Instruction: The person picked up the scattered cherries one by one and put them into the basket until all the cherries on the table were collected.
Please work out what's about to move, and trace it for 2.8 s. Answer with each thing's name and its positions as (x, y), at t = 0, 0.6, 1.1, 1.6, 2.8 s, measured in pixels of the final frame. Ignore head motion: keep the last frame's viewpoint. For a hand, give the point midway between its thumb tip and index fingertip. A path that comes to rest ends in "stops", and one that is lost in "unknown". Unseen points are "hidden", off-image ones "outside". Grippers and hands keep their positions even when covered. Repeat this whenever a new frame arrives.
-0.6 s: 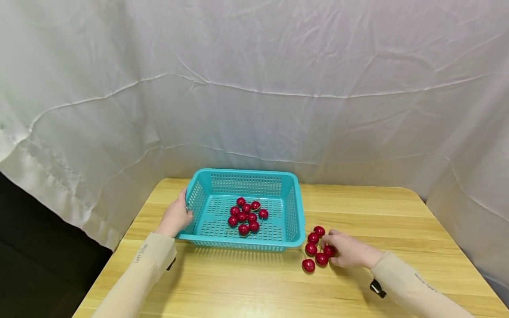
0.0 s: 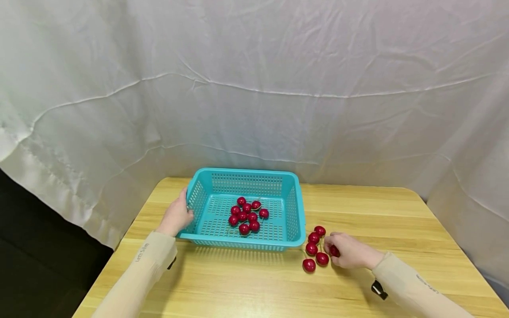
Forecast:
red cherry: (334, 251) (334, 241) (326, 226) (305, 210) hidden
right hand: (333, 256) (331, 246) (323, 230) (302, 215) unknown

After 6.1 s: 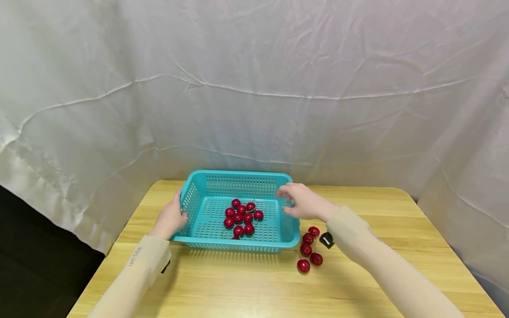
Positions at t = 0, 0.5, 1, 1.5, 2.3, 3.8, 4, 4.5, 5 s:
red cherry: (316, 259) (316, 259) (316, 259) (316, 259) (316, 258) (324, 259) (327, 258) (329, 253) (326, 237)
right hand: (282, 204) (306, 216) (319, 238) (313, 253) (309, 253) (316, 255) (320, 257) (325, 257) (324, 242)

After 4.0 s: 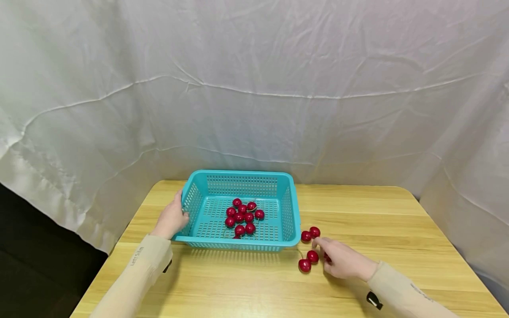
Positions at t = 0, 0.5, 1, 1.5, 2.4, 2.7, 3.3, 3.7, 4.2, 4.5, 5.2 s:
red cherry: (328, 257) (330, 252) (327, 236) (318, 217) (270, 197) (262, 195) (251, 205) (250, 209) (252, 212) (251, 215) (268, 237)
right hand: (321, 256) (326, 256) (325, 241) (315, 222) (268, 203) (259, 202) (255, 209) (255, 212) stops

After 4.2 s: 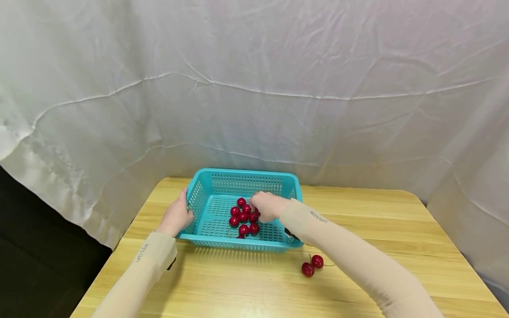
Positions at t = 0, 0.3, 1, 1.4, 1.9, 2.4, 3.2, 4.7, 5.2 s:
red cherry: (257, 212) (257, 216) (272, 239) stops
right hand: (261, 214) (261, 216) (261, 215) (262, 214) (265, 203) (297, 198) (324, 214) (321, 240) (326, 242)

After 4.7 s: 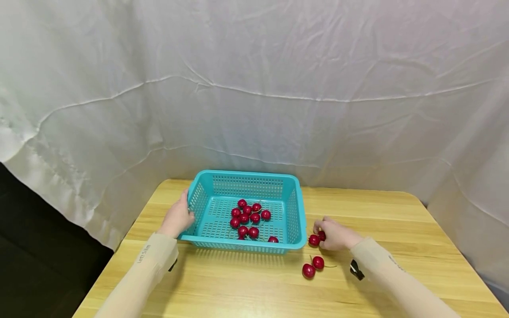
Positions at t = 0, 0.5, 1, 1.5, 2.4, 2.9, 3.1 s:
red cherry: (321, 235) (325, 236) (331, 238) (334, 229) (310, 200) (285, 186) (276, 183)
right hand: (321, 241) (326, 243) (332, 246) (332, 235) (307, 205) (282, 191) (273, 189)

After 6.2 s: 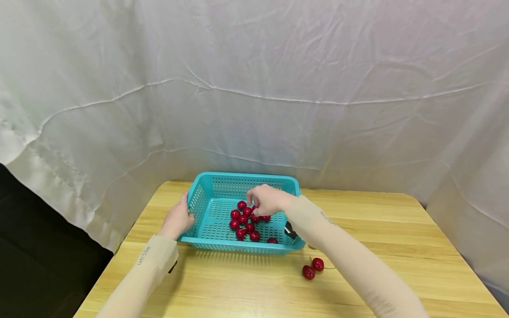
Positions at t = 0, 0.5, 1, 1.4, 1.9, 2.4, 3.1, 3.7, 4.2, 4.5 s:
red cherry: (317, 264) (317, 264) (317, 264) (317, 264) (317, 264) (317, 264) (319, 267) (325, 277) (326, 274) (327, 269)
right hand: (254, 209) (279, 203) (309, 217) (323, 239) (317, 262) (315, 267) (316, 276) (322, 281) (322, 278) (324, 274)

